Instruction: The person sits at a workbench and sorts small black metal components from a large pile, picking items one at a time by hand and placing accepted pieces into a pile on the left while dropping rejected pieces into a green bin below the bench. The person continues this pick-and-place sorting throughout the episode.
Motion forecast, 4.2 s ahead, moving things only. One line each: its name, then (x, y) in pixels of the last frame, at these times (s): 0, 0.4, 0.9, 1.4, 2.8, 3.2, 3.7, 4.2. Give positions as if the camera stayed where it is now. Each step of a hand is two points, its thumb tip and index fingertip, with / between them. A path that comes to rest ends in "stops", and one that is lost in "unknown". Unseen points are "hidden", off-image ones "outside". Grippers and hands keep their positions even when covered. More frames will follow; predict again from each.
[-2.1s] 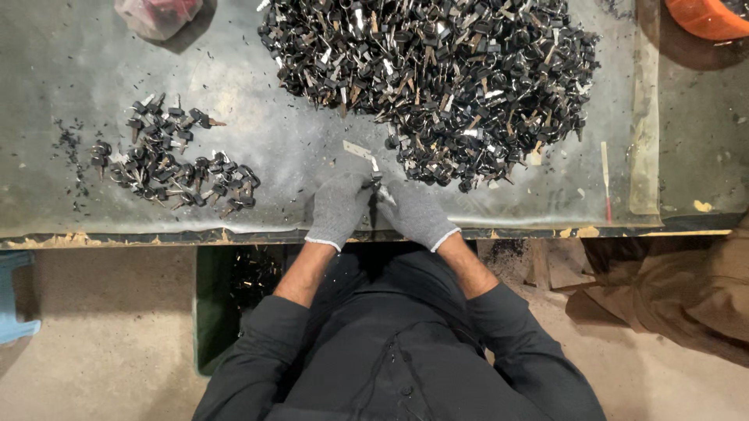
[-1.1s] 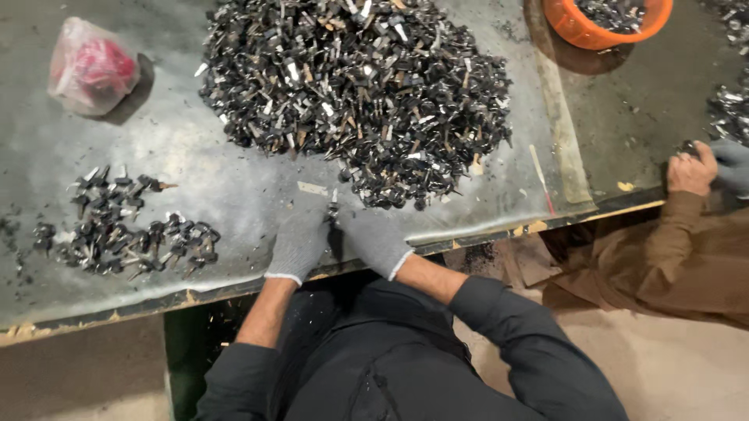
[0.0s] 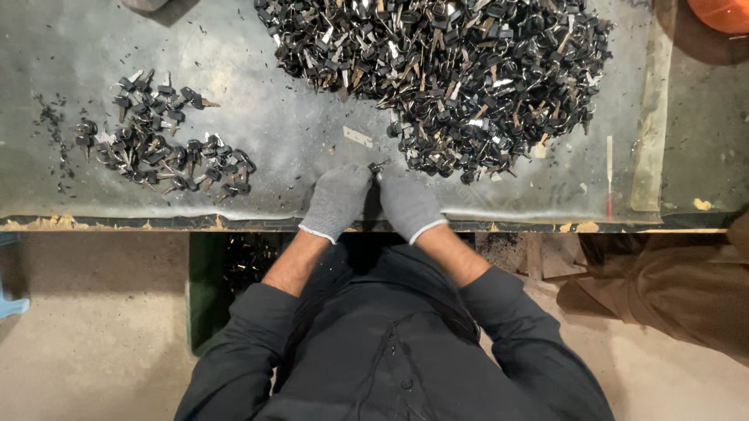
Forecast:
left hand: (366, 182)/(364, 179) (363, 180)/(364, 176) (366, 181)/(367, 178) (361, 178)/(368, 170) (359, 186)/(361, 178) (356, 186)/(360, 163) (357, 191)/(353, 186) (362, 193)/(358, 194)
right hand: (391, 186)/(396, 178) (387, 191)/(390, 181) (383, 189)/(391, 181) (381, 190)/(390, 182) (379, 195)/(387, 183) (382, 197)/(384, 170) (377, 186)/(389, 175) (375, 190)/(383, 190)

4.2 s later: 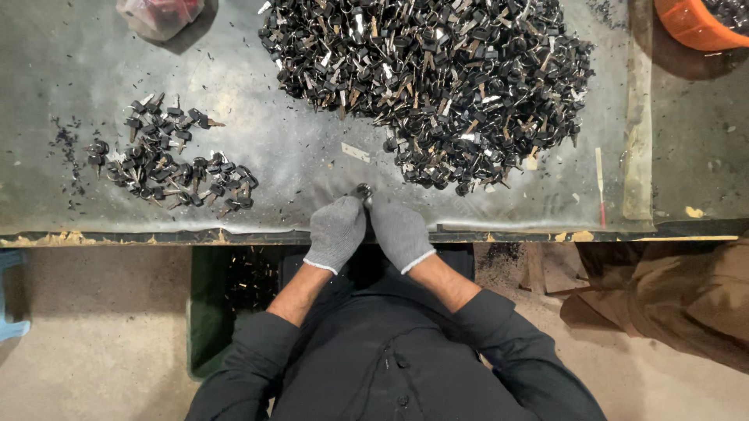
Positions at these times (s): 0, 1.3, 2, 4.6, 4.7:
bunch of black-headed keys: (363, 192) (371, 195) (369, 187) (218, 214) (218, 214)
small metal blade: (367, 201) (386, 200) (369, 201) (400, 193) (398, 197)
left hand: (361, 208)/(357, 208) (360, 203)/(357, 199) (355, 206)/(357, 204) outside outside
right hand: (374, 205)/(382, 205) (382, 208)/(395, 222) (370, 210)/(375, 202) (391, 201)/(400, 199) (386, 202)/(394, 193)

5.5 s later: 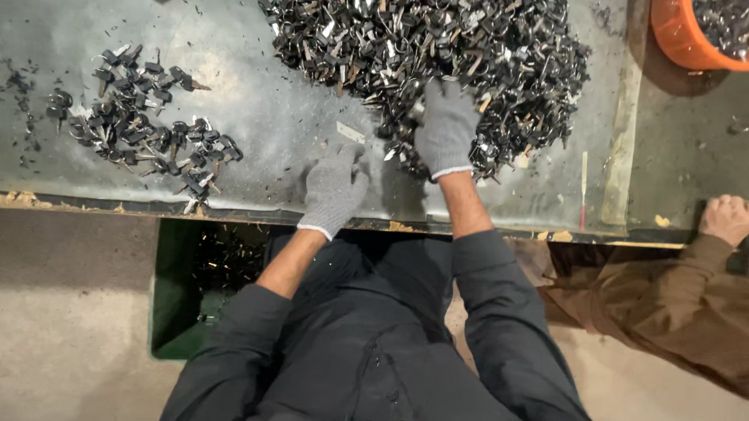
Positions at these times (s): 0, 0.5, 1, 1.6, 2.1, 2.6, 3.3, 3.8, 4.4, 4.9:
bunch of black-headed keys: hidden hidden hidden hidden hidden (362, 161) (353, 172) (355, 189) (359, 174) (361, 179)
small metal blade: (418, 109) (474, 49) (453, 76) (428, 79) (232, 343) (334, 261) (401, 207) (372, 199) (366, 191) (362, 190)
left hand: (362, 171)/(361, 147) (366, 148)/(378, 130) (373, 162)/(381, 143) (360, 161)/(362, 140) (348, 179)/(352, 161) (348, 178)/(352, 160) (354, 180)/(347, 166) (348, 192)/(341, 169) (348, 193)/(350, 183) (348, 196)/(348, 187)
right hand: (433, 121)/(428, 94) (477, 64)/(483, 18) (451, 80)/(449, 52) (434, 89)/(424, 61) (398, 295)/(326, 264) (404, 331)/(340, 284) (399, 222)/(407, 215) (370, 214)/(374, 181) (365, 204)/(374, 166) (367, 195)/(381, 188)

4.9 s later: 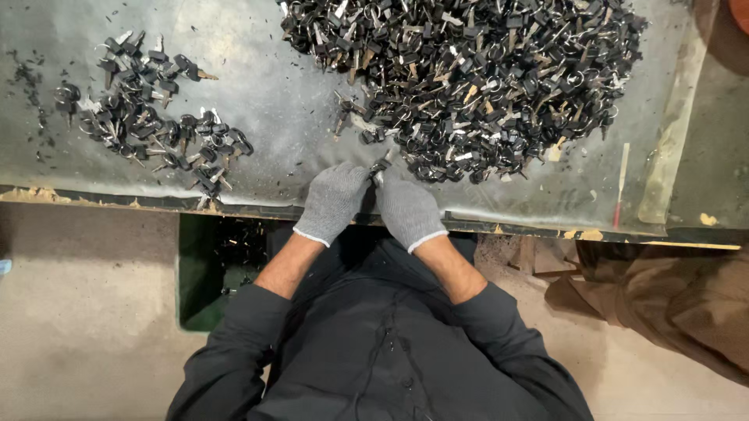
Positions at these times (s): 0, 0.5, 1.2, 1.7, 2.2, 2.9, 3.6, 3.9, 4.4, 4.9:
bunch of black-headed keys: (378, 167) (379, 158) (379, 170) (378, 168) (381, 191) (373, 161) (374, 164) (374, 164) (377, 157) (371, 157)
small metal blade: (378, 178) (376, 177) (380, 178) (376, 178) (394, 190) (382, 175) (383, 176) (380, 164) (383, 171) (386, 178)
left hand: (364, 185)/(364, 175) (358, 186)/(364, 161) (362, 188)/(357, 190) (360, 186)/(358, 187) (370, 196)/(374, 183) (361, 176)/(363, 166) (361, 178)/(361, 171) (360, 178)/(363, 168) (362, 173)/(362, 168) (361, 175)/(355, 150)
right hand: (383, 184)/(398, 176) (364, 190)/(372, 172) (377, 188)/(386, 183) (380, 186)/(387, 181) (388, 203)/(394, 191) (375, 189)/(382, 165) (380, 187)/(392, 164) (381, 179)/(391, 174) (390, 175)/(394, 152) (385, 192)/(396, 139)

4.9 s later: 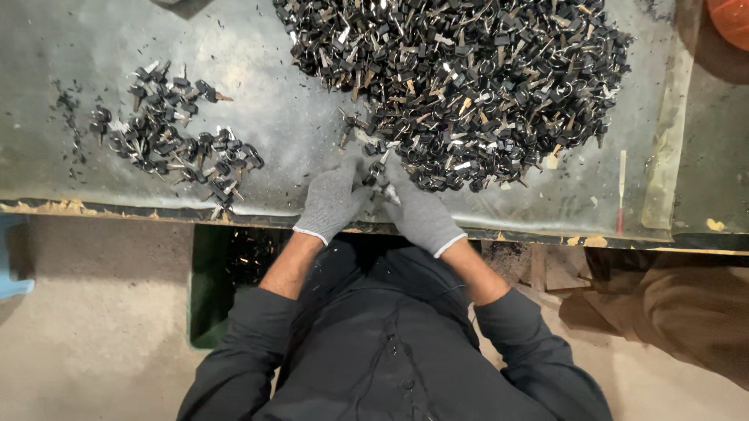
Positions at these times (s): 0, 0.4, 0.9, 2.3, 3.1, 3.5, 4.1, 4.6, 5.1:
left hand: (366, 189)/(360, 165) (367, 189)/(364, 183) (364, 188)/(358, 166) (365, 191)/(368, 185) (365, 187)/(365, 181) (365, 190)/(362, 166) (361, 190)/(364, 182) stops
right hand: (389, 205)/(399, 154) (388, 190)/(400, 165) (382, 201)/(393, 164) (389, 193)/(392, 165) (393, 193)/(395, 172) (380, 192)/(386, 158) (383, 197)/(383, 164) (391, 196)/(392, 172) (390, 193)/(391, 181)

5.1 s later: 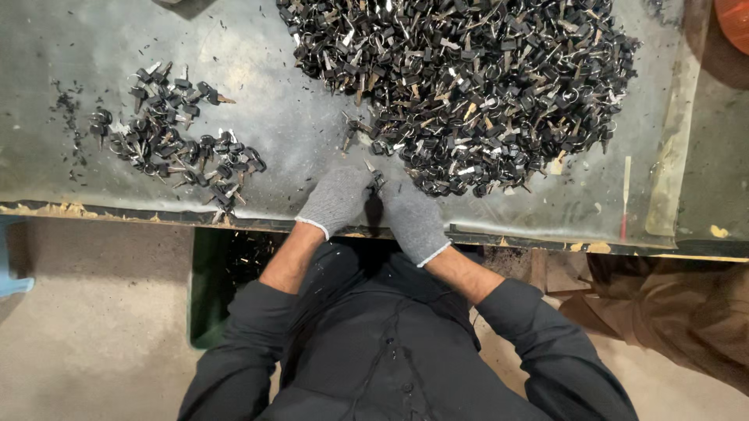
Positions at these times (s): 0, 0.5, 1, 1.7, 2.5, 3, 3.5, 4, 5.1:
left hand: (366, 188)/(370, 181) (364, 196)/(367, 183) (364, 198)/(369, 189) (362, 195)/(362, 168) (366, 203)/(362, 202) (367, 202)/(363, 199) (362, 197)/(361, 185) (362, 198)/(360, 190) (365, 189)/(369, 175)
right hand: (393, 196)/(394, 184) (382, 206)/(390, 193) (386, 204)/(395, 193) (386, 202)/(392, 175) (388, 208)/(390, 202) (383, 207)/(394, 191) (385, 205)/(387, 162) (384, 204)/(388, 186) (387, 208)/(395, 188)

